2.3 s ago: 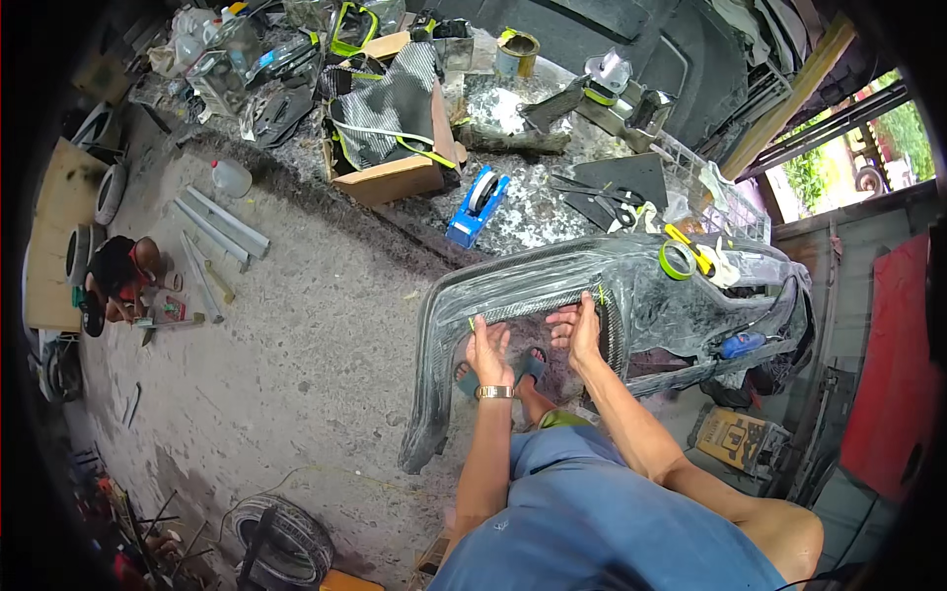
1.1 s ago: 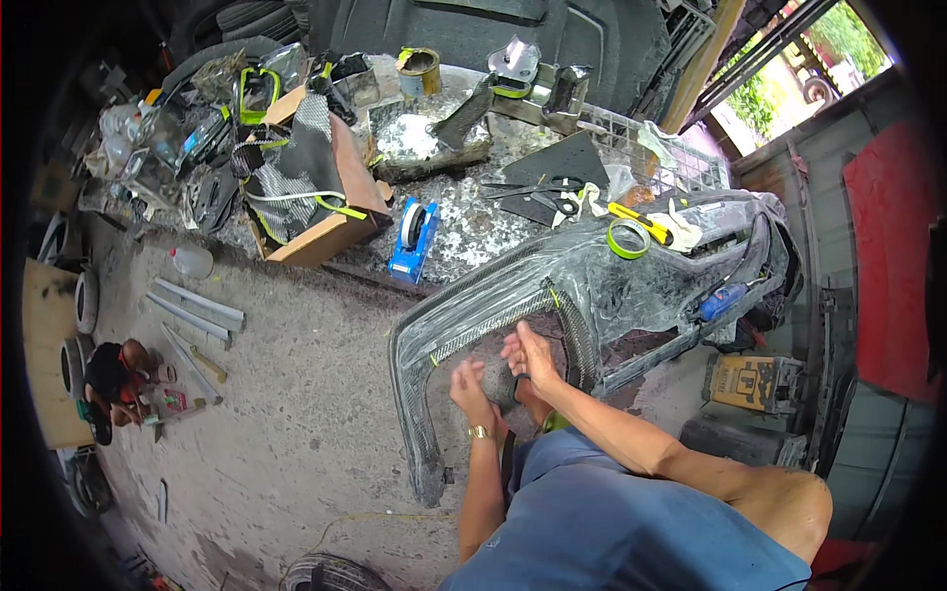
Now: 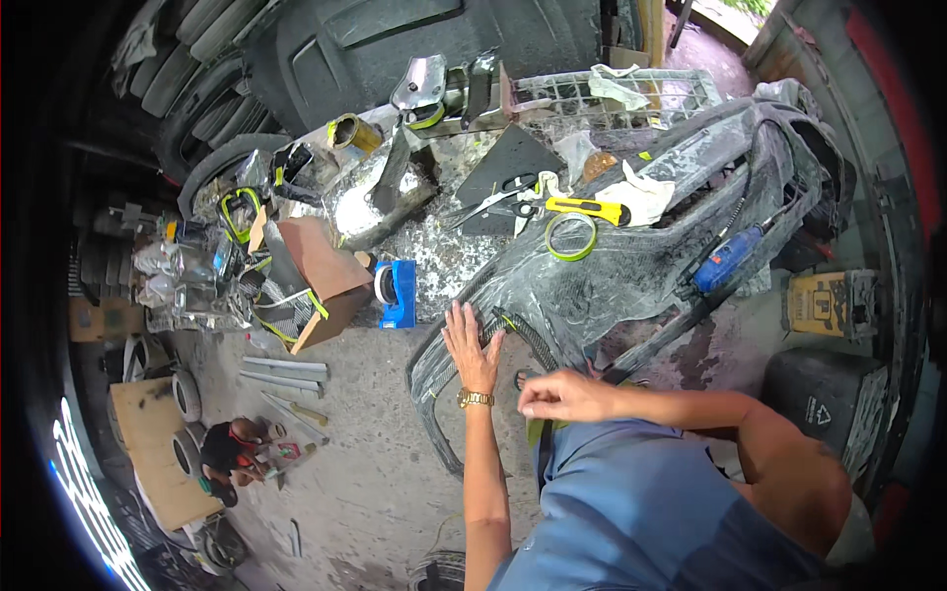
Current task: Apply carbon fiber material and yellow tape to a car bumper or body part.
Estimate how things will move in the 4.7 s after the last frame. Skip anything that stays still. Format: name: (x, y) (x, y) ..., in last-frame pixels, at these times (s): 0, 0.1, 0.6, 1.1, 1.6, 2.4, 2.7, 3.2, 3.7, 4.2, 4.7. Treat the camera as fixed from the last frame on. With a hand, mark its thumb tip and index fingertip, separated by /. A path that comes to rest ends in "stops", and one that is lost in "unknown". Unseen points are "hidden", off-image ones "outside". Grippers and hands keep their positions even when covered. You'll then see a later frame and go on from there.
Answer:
carbon fiber strip with yellow-taped ends: hidden hidden hidden (465, 355) (478, 353) (479, 351) (478, 354) (480, 350) (494, 342) stops
left hand: (500, 329)/(467, 302) (496, 331)/(462, 303) (506, 321)/(467, 291) (511, 361)/(482, 333) (526, 355)/(514, 327) (529, 352)/(526, 322) (521, 350)/(526, 323) (521, 352)/(526, 320) (536, 323)/(539, 318) stops
right hand: (528, 412)/(528, 408) (487, 375)/(488, 366) outside/(268, 573) (538, 318)/(535, 305) (594, 415)/(590, 408) (597, 401)/(597, 393) (600, 401)/(598, 394) (601, 395)/(599, 388) (612, 384)/(608, 379) (624, 388)/(621, 383) (631, 388)/(628, 383)

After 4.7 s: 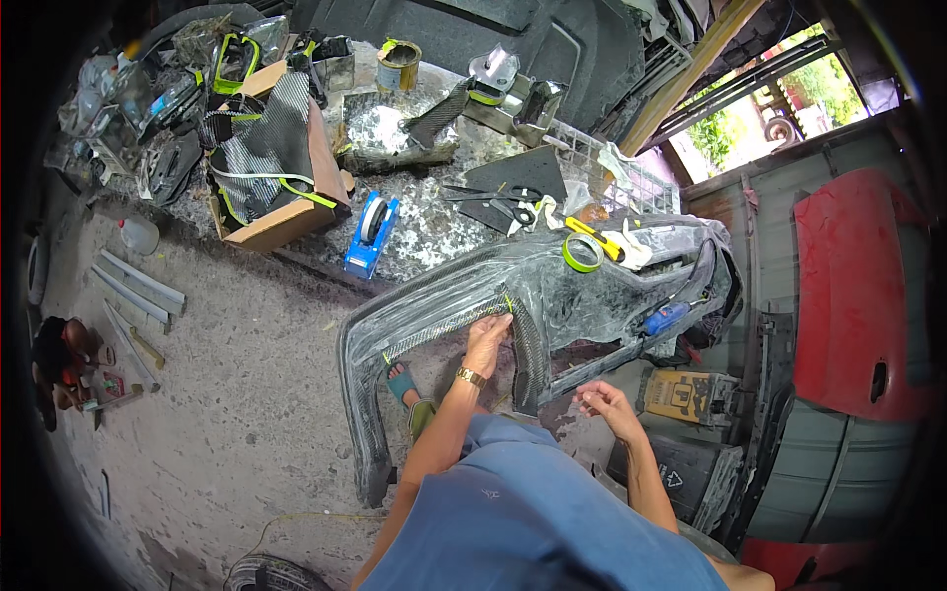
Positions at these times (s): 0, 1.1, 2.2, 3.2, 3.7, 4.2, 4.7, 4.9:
left hand: (507, 318)/(508, 315) (510, 319)/(508, 311) (507, 332)/(506, 331) (481, 347)/(493, 309) (479, 344)/(490, 308) (451, 358)/(461, 320) (440, 354)/(438, 318) (450, 319)/(441, 279)
right hand: (586, 394)/(579, 391) (586, 390)/(580, 388) (576, 413)/(572, 413) (561, 438)/(558, 440) stops

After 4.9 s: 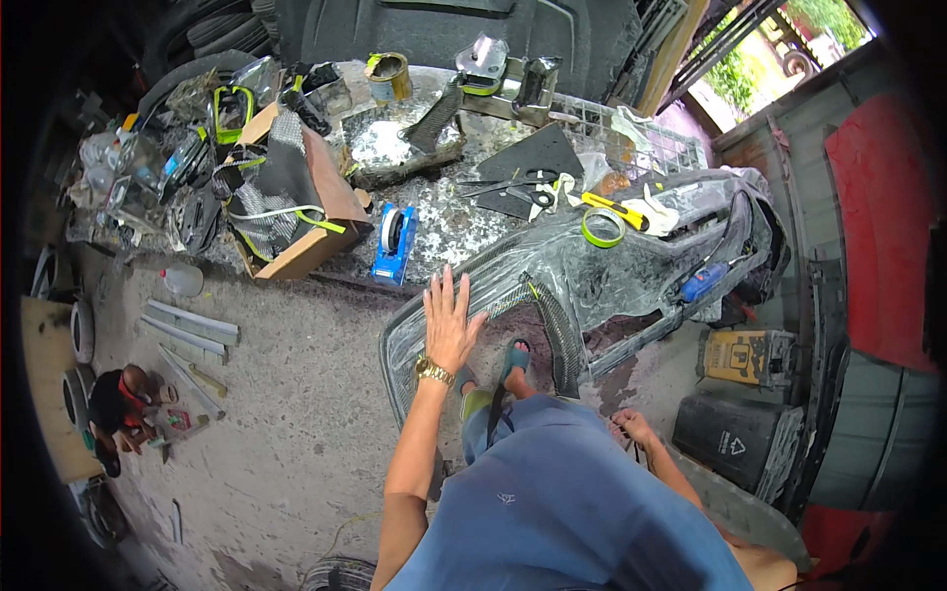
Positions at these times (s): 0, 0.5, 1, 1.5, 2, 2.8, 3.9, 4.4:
carbon fiber strip with yellow-taped ends: (482, 312) (484, 309) (474, 305) (474, 305) (474, 305) (471, 307) (462, 315) (462, 319)
right hand: (615, 419)/(612, 420) (602, 431)/(598, 433) (605, 423)/(600, 425) (598, 424)/(600, 421) (502, 319)/(496, 307) (499, 298)/(499, 299) (493, 313)/(488, 315) (479, 317)/(475, 327)

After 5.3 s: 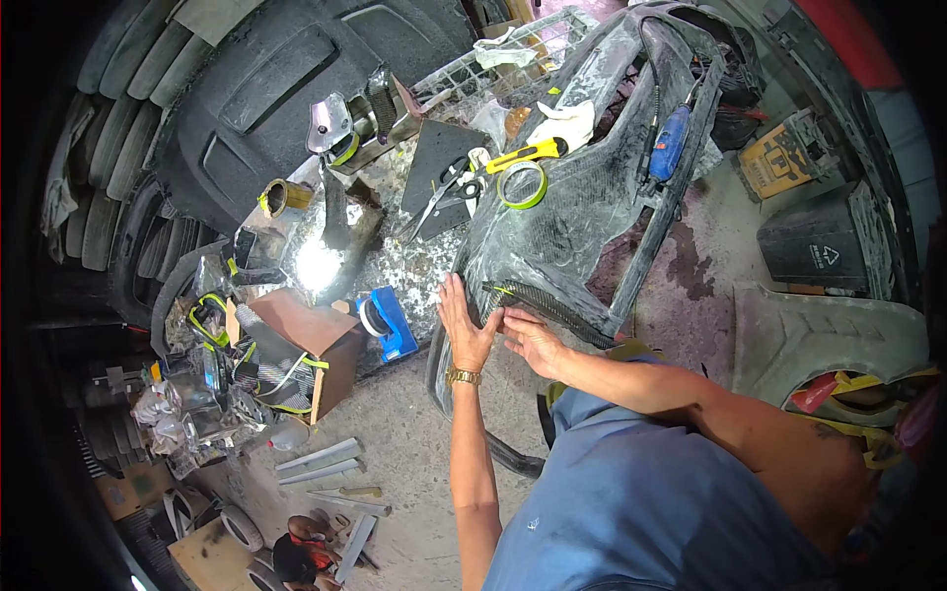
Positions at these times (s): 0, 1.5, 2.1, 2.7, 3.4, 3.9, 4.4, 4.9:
carbon fiber strip with yellow-taped ends: (485, 327) (486, 341) (501, 331) (509, 328) (510, 325) stops
left hand: (501, 310)/(454, 275) (497, 324)/(512, 319) (515, 314)/(524, 312) (517, 304)/(530, 297) (520, 303)/(532, 296) (524, 291)/(523, 287) stops
right hand: (509, 317)/(504, 313) (508, 305)/(508, 317) (524, 321)/(519, 319) (505, 309)/(452, 266) unknown

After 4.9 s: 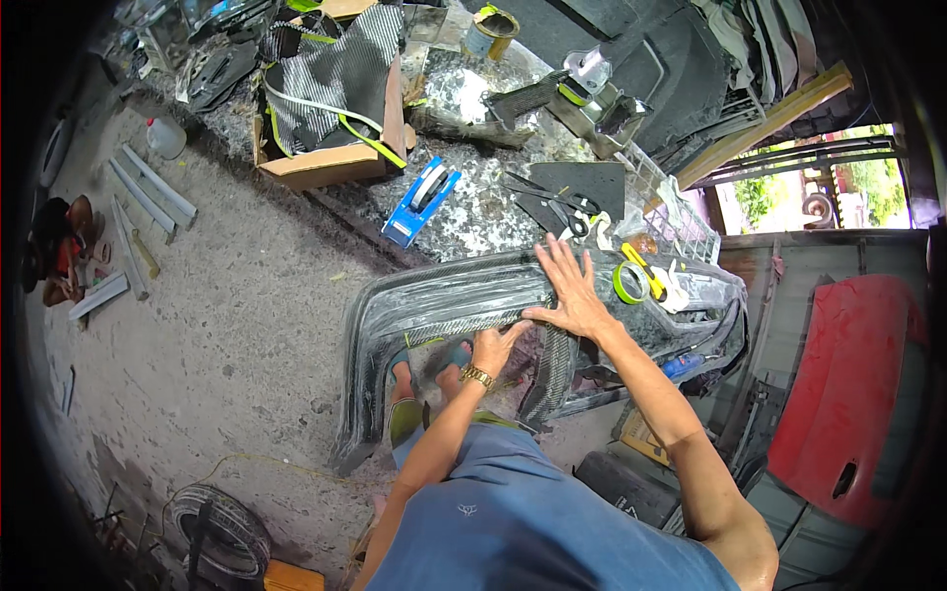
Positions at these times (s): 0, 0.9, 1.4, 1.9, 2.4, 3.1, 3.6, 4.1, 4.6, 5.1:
left hand: (524, 325)/(516, 318) (493, 330)/(483, 325) (489, 331)/(490, 324) (490, 330)/(477, 332) (493, 328)/(476, 320) (491, 325)/(476, 313) (455, 336)/(459, 325) (455, 327)/(463, 328) (434, 367)/(444, 358) (420, 357)/(428, 338)
right hand: (526, 317)/(540, 248) (492, 323)/(499, 253) (485, 320)/(492, 251) (475, 325)/(481, 252) (473, 326)/(476, 252) (459, 328)/(460, 254) unknown

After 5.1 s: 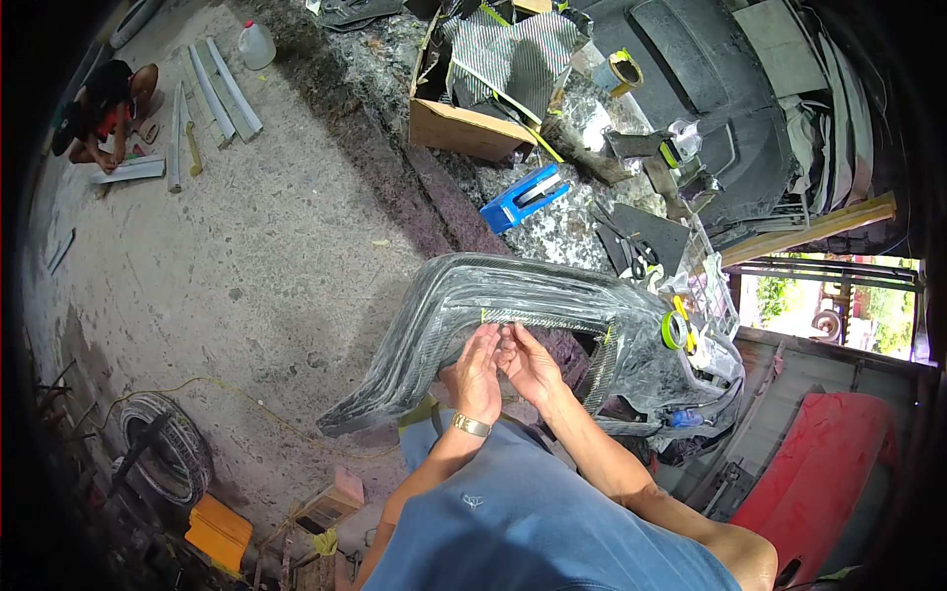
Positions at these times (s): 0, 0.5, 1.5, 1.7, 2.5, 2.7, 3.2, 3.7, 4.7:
carbon fiber strip with yellow-taped ends: (546, 319) (545, 320) (545, 319) (546, 319) (531, 319) (530, 319) (523, 318) (526, 319) (526, 308)
left hand: (481, 337)/(487, 324) (482, 323)/(484, 322) (484, 314)/(486, 319) (484, 312)/(483, 320) (495, 324)/(496, 322) (493, 325)/(494, 323) (487, 326)/(491, 323) (484, 330)/(485, 322) (458, 307)/(462, 304)
right hand: (521, 325)/(512, 327) (515, 319)/(510, 324) (514, 316)/(512, 321) (517, 314)/(516, 320) (518, 314)/(530, 263) (516, 315)/(526, 261) (507, 314)/(517, 256) (486, 314)/(491, 255) (649, 382)/(655, 350)

